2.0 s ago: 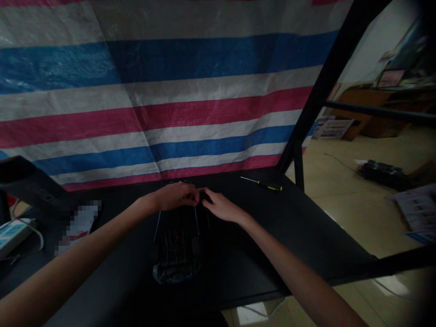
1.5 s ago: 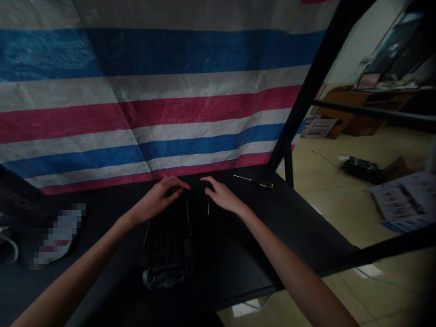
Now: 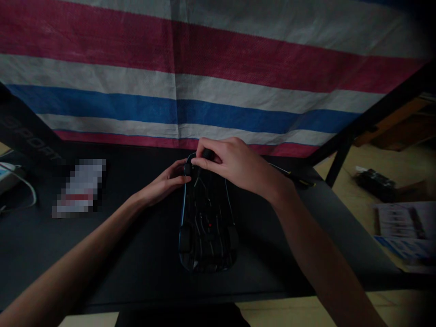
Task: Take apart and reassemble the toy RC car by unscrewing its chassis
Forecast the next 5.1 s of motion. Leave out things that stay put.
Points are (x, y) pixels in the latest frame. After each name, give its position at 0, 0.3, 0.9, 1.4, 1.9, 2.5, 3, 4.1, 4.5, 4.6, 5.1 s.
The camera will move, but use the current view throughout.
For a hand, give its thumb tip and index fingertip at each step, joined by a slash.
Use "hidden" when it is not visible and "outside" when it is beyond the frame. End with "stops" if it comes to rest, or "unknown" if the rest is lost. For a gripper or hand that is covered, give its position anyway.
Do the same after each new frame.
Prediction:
black-handled screwdriver: (206, 157) (198, 166) (195, 179) (194, 178) (187, 183) (189, 180) (188, 177) (191, 180) (190, 177) (190, 180) (192, 186)
left hand: (190, 178)/(193, 160) (189, 183)/(192, 163) (189, 184)/(193, 163) (189, 184)/(192, 163) (186, 185)/(190, 167) (186, 184)/(192, 163) (187, 182)/(192, 163) (188, 182)/(191, 162) (187, 183)/(191, 169) (187, 183)/(191, 168) (186, 183)/(191, 164)
right hand: (193, 162)/(198, 163) (187, 174)/(192, 172) (187, 187)/(189, 188) (186, 180)/(189, 185) (181, 183)/(173, 179) (180, 180)/(170, 175) (179, 180)/(175, 179) (185, 179)/(180, 179) (186, 179)/(176, 176) (185, 182)/(173, 177) (180, 184)/(175, 186)

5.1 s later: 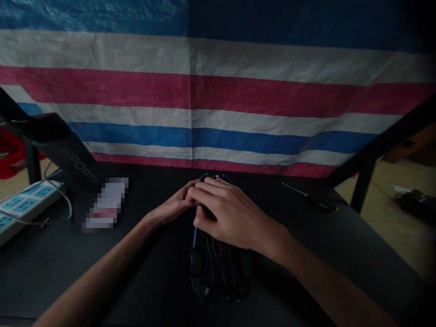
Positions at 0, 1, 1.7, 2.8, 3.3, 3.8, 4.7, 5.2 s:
black-handled screwdriver: (206, 209) (206, 199) (204, 198) (207, 199) (207, 201) (206, 201) (207, 205) (203, 202)
right hand: (195, 205)/(191, 207) (199, 201)/(194, 201) (194, 198)/(197, 200) (197, 202)/(197, 203) (201, 203)/(195, 200) (197, 202)/(194, 204) (200, 209)/(194, 205) (196, 206)/(191, 202)

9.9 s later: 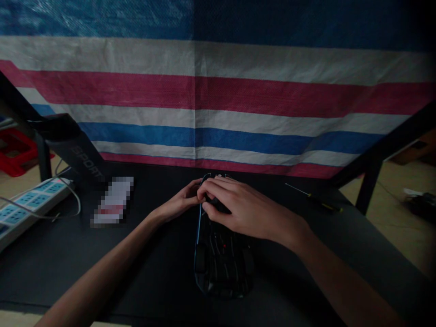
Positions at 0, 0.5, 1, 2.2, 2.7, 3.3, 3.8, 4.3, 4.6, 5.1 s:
black-handled screwdriver: (215, 203) (215, 204) (215, 205) (211, 202) (202, 192) (209, 201) (201, 202) (209, 197) (247, 204) (258, 212)
right hand: (204, 205)/(201, 205) (210, 207)/(202, 204) (213, 209)/(205, 206) (214, 215)/(203, 212) (195, 188)/(196, 200) (207, 200)/(198, 197) (215, 200)/(202, 208) (223, 204)/(213, 187) (256, 196)/(253, 181) (252, 206)/(246, 201)

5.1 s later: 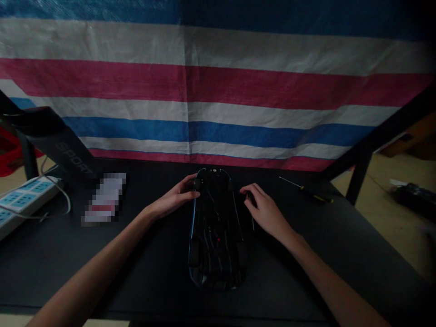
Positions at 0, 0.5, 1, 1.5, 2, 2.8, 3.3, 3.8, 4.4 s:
black toy car chassis with wheels: (217, 228) (217, 228) (217, 228) (217, 228) (217, 232) (218, 235) (219, 234) (217, 238) (225, 235)
blue toy car body shell: (214, 229) (214, 229) (214, 229) (214, 229) (211, 235) (212, 237) (205, 238) (205, 236) (206, 234)
right hand: (245, 200)/(240, 195) (247, 201)/(240, 196) (252, 194)/(249, 182) (213, 178)/(219, 170) (193, 182)/(208, 166) (193, 183)/(206, 168) (191, 178)/(201, 167) (201, 186)/(205, 171) (208, 215)/(211, 199)

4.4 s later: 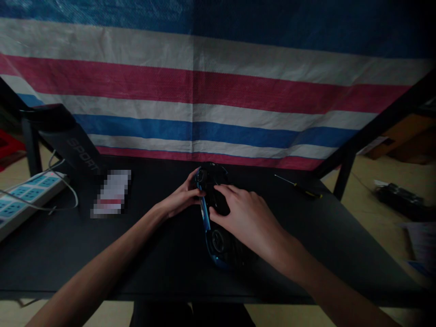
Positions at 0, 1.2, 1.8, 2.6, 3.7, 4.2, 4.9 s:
black toy car chassis with wheels: (230, 221) (267, 217) (259, 223) (261, 221) (261, 222) (262, 221) (278, 227)
left hand: (206, 194)/(203, 168) (200, 193)/(201, 167) stops
right hand: (212, 206)/(215, 192) (279, 205)/(270, 204) (276, 213)/(269, 207) (276, 212)/(267, 207) (276, 212)/(266, 208) (277, 212)/(268, 207) (298, 220)/(283, 230)

